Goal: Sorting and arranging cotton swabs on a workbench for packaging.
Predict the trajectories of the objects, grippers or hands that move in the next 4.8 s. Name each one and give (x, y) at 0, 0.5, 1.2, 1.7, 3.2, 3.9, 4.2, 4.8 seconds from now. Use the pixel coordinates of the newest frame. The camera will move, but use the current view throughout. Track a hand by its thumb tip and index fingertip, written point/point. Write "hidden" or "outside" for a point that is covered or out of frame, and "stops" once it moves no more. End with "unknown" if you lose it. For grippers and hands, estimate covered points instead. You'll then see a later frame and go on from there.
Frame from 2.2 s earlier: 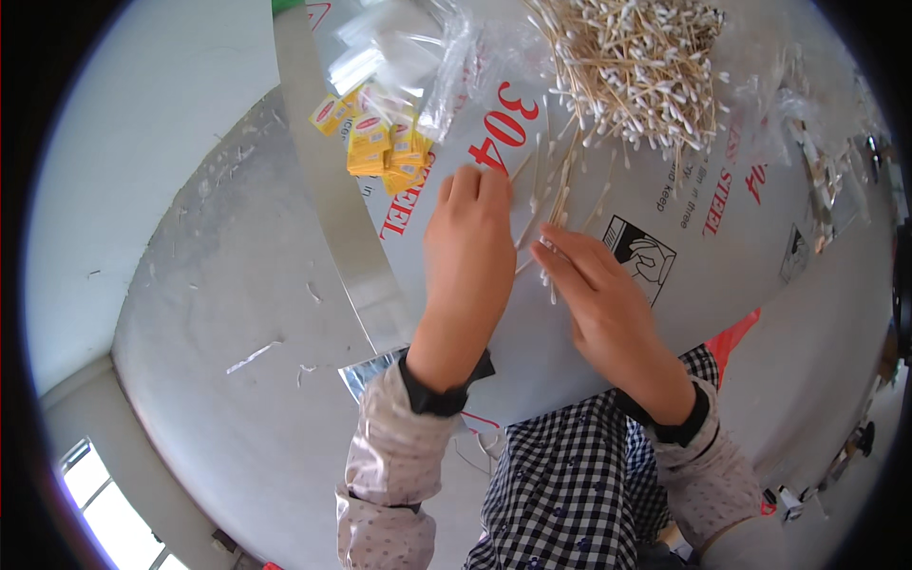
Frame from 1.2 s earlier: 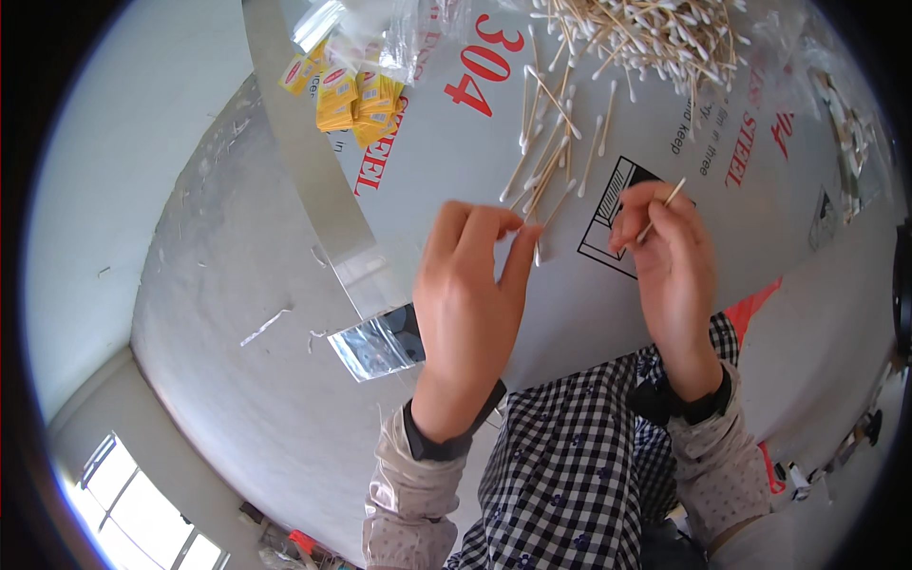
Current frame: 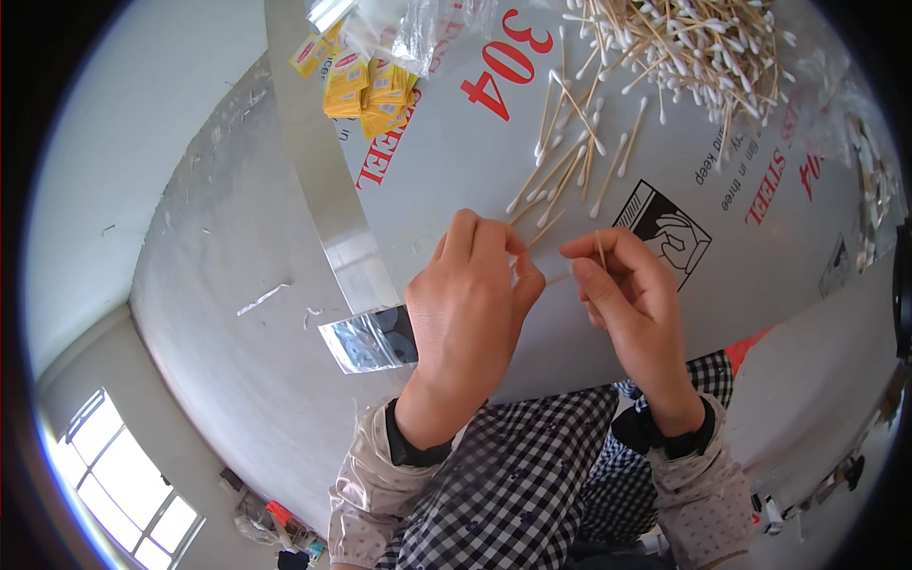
small handful of cotton swabs: (601, 259) (669, 271) (651, 252) (664, 277) (680, 256) (653, 251) (652, 244) (663, 274)
left hand: (513, 268)/(508, 255) (570, 258)/(566, 243) (574, 284)/(565, 276) (549, 191)/(534, 185) (502, 184)/(496, 172) (511, 210)/(509, 209) (523, 217)/(517, 209) (529, 163)/(522, 154)
right hand: (581, 262)/(570, 256) (667, 234)/(648, 247) (641, 248)/(629, 252) (695, 222)/(666, 272) (683, 239)/(668, 237) (642, 239)/(628, 235) (626, 236)/(609, 222) (687, 219)/(665, 252)

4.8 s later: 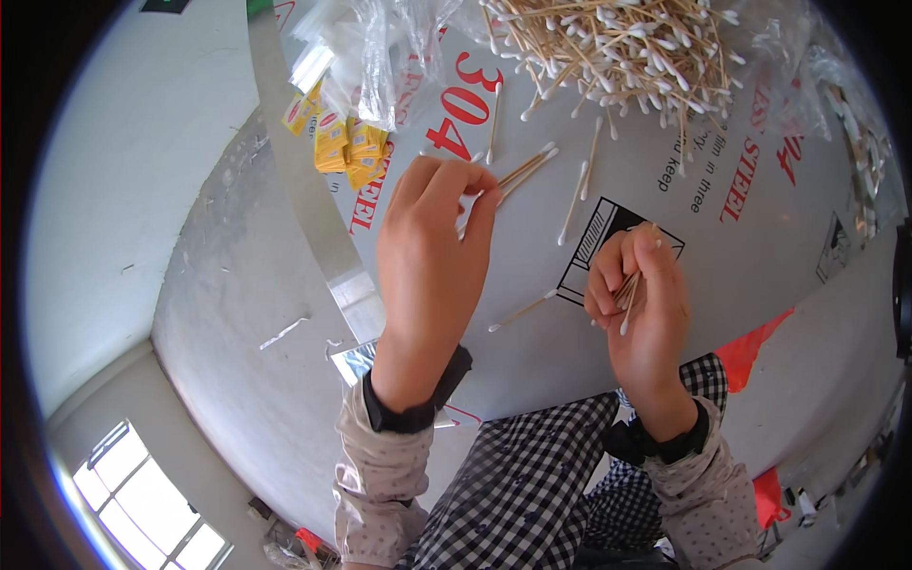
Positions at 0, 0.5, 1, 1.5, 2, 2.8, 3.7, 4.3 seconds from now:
bunch of wooden cotton swabs: (516, 177) (516, 177) (516, 177) (516, 177) (450, 240) (522, 275) (508, 283) (509, 288)
small handful of cotton swabs: (630, 285) (635, 269) (614, 285) (632, 295) (652, 288) hidden hidden hidden
left hand: (495, 197)/(485, 190) (500, 203)/(492, 194) (492, 194)/(480, 182) (524, 183)/(511, 179) (598, 190)/(559, 168) (476, 301)/(483, 265) (479, 323)/(469, 296) (454, 320)/(447, 314)
right hand: (649, 229)/(630, 264) (625, 238)/(608, 255) (619, 252)/(601, 264) (643, 238)/(631, 282) (677, 226)/(650, 266) (789, 341)/(802, 322) (593, 253)/(573, 233) (575, 316)/(569, 309)

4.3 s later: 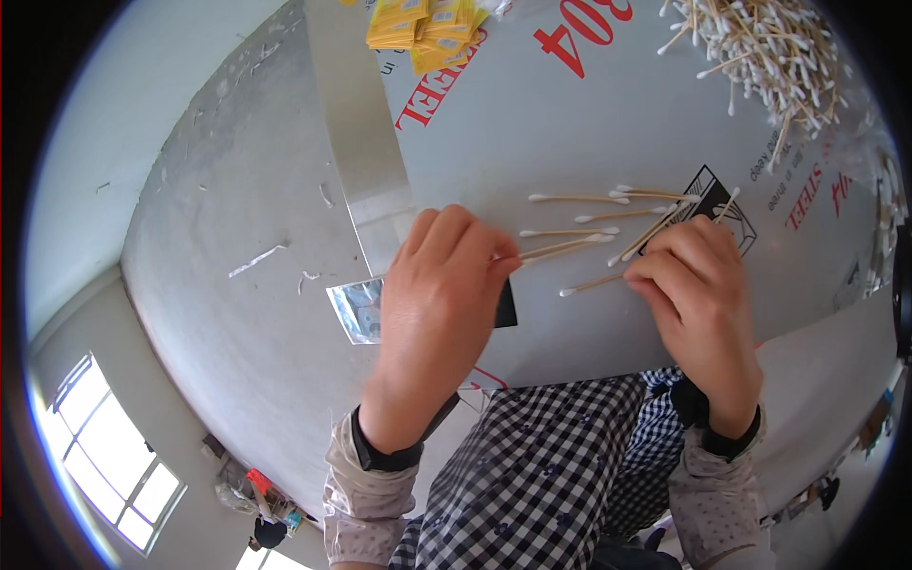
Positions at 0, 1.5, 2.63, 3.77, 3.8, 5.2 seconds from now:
bunch of wooden cotton swabs: (591, 235) (616, 234) (635, 235) (628, 198) (628, 198) (623, 224)
left hand: (501, 263)/(498, 253) (555, 254)/(561, 247) (661, 315)/(623, 180) (507, 214)/(515, 88) (505, 213)/(517, 88) (591, 256)/(518, 120)
right hand: (644, 284)/(649, 273) (722, 210)/(728, 201) (751, 196)/(754, 179) (768, 203)/(708, 116) (771, 204)/(711, 116) (743, 243)/(672, 143)

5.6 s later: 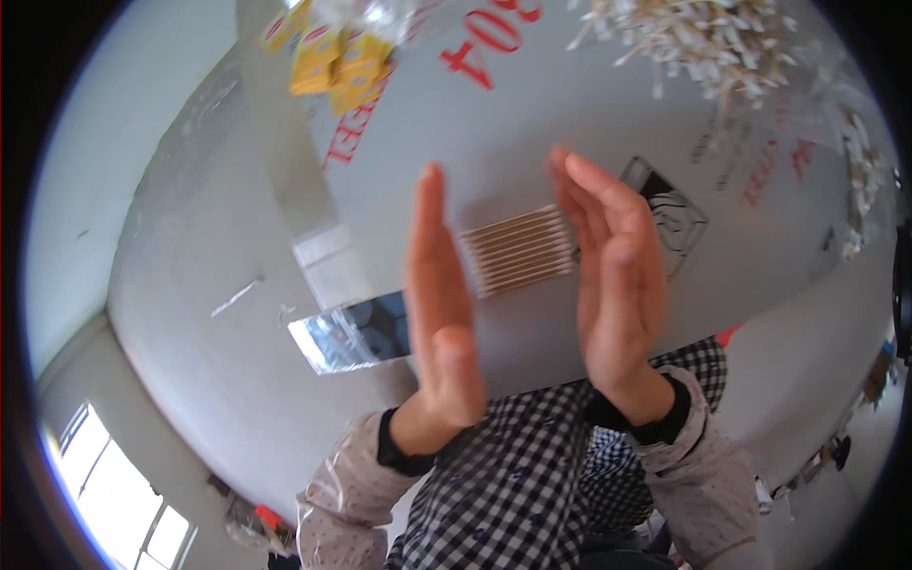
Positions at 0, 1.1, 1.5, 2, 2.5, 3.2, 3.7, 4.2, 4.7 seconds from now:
single wooden cotton swab: hidden (624, 168) (624, 168) (631, 169) (774, 330) hidden hidden hidden hidden
single wooden cotton swab: hidden hidden hidden (524, 183) (528, 214) (519, 211) (503, 220) hidden hidden
left hand: (473, 332)/(436, 168) (469, 243)/(477, 207) (459, 245)/(465, 215) (473, 185)/(482, 160) (486, 231)/(492, 227) (489, 211)/(485, 198) (464, 224)/(470, 204) (484, 249)/(490, 228) (493, 246)/(500, 224)
right hand: (640, 232)/(602, 154) (712, 132)/(727, 126) (659, 188)/(664, 177) (652, 199)/(670, 180) (780, 350)/(785, 339) (568, 203)/(558, 184) (766, 279)/(769, 261) (709, 111)/(747, 96) (673, 183)/(676, 178)

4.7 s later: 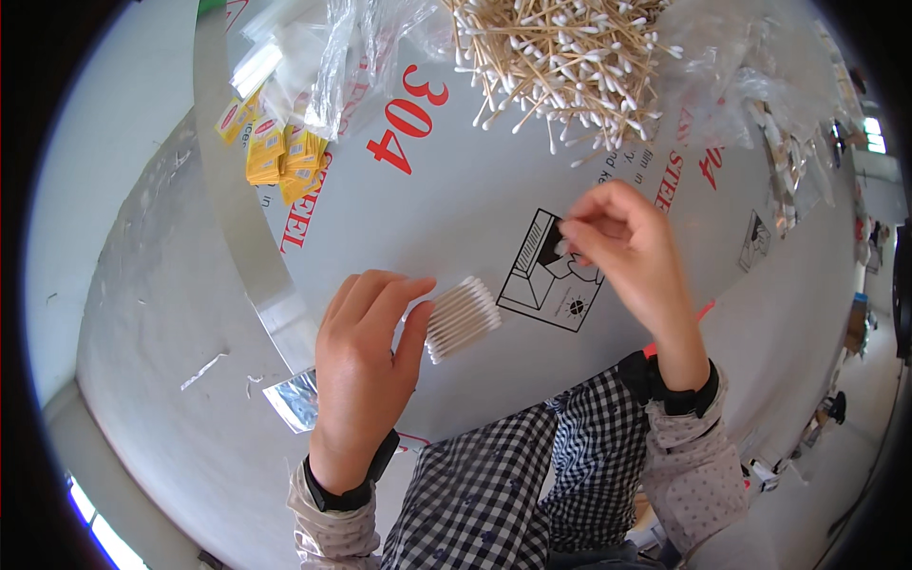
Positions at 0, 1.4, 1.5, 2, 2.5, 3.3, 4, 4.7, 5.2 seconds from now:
single wooden cotton swab: hidden hidden hidden (455, 183) (577, 182) (612, 260) hidden hidden hidden
small bunch of cotton swabs: hidden (440, 198) (437, 198) (410, 259) (414, 255) (430, 237) (445, 222) (416, 251) (426, 260)
left hand: (422, 308)/(424, 290) (387, 239)/(387, 217) (384, 183)/(385, 163) (374, 282)/(383, 268) (365, 279)/(360, 268) (471, 148)/(469, 128) (420, 239)/(418, 223) (365, 288)/(358, 280) (401, 276)/(381, 229)
right hand: (577, 225)/(579, 220) (519, 217)/(497, 203) (527, 168)/(512, 153) (481, 238)/(478, 233) (573, 211)/(576, 202) (588, 227)/(582, 214) (718, 307)/(733, 266) (505, 218)/(508, 210) (541, 228)/(537, 213)

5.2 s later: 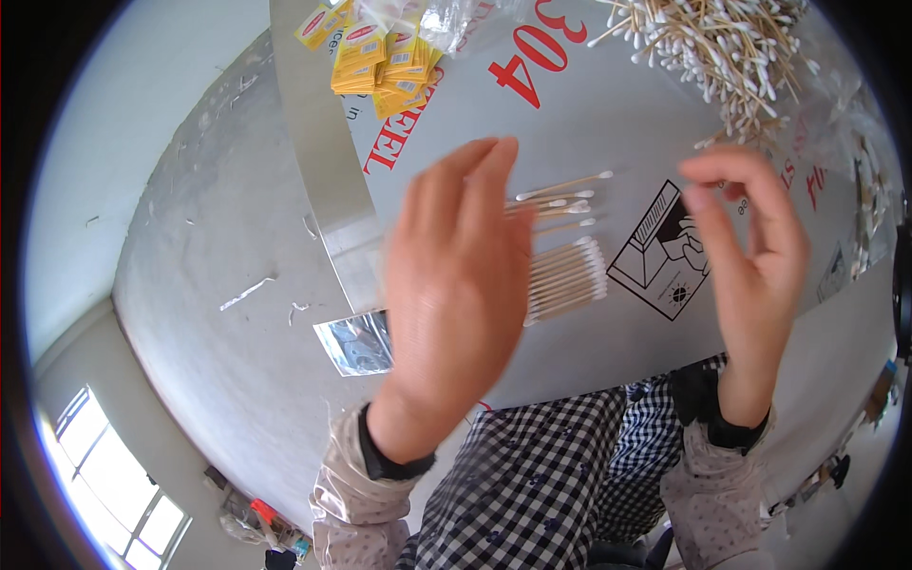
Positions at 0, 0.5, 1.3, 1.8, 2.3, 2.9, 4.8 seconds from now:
bunch of wooden cotton swabs: (561, 281) (570, 251) (550, 252) (559, 267) (565, 260) stops
left hand: (520, 217)/(510, 156) (620, 293)/(532, 170) (463, 274)/(461, 127) (594, 371)/(497, 236) unknown
right hand: (687, 200)/(690, 182) (653, 218)/(655, 192) (684, 234)/(618, 136) (779, 257)/(727, 171) (719, 250)/(673, 160) (690, 287)/(681, 239) (630, 278)/(626, 269)

